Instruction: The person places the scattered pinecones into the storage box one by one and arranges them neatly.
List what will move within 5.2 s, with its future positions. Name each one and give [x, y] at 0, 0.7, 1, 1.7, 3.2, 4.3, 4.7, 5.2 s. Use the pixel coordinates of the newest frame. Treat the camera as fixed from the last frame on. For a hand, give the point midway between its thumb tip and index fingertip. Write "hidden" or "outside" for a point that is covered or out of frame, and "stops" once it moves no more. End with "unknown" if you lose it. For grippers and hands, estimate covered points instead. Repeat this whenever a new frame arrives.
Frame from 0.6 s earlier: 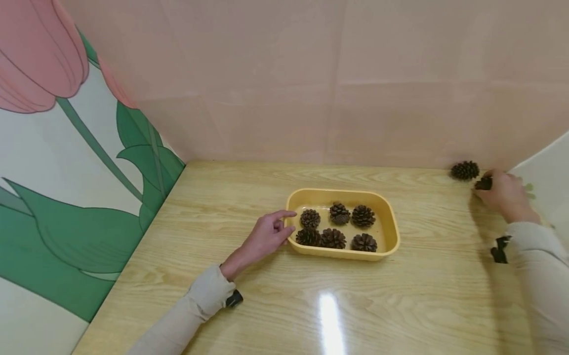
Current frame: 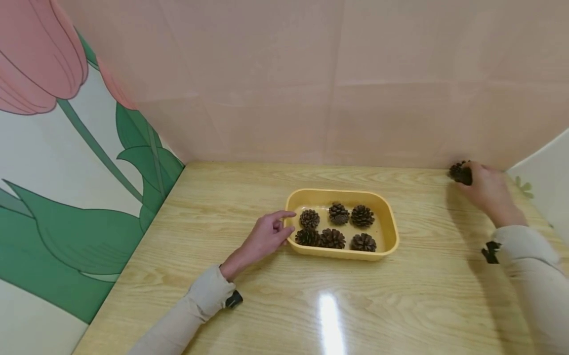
dark brown pinecone: [461, 175] [444, 176] [432, 179] [402, 188] [356, 223] [351, 227] stops
right hand: [473, 174] [449, 173] [436, 176] [405, 188] [359, 222] [360, 224] [370, 216] [380, 209]

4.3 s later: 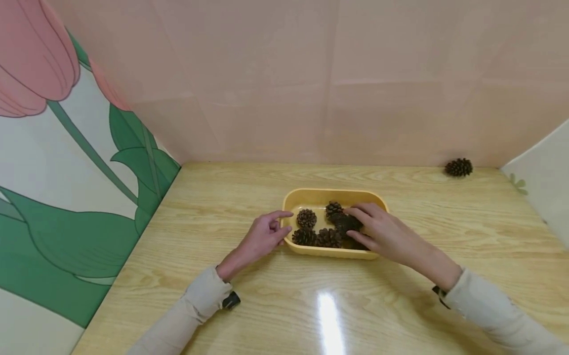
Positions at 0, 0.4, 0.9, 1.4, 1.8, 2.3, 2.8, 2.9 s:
right hand: [357, 223] [367, 215] [377, 208] [396, 192] [410, 177] [432, 169] [453, 164] [456, 162]

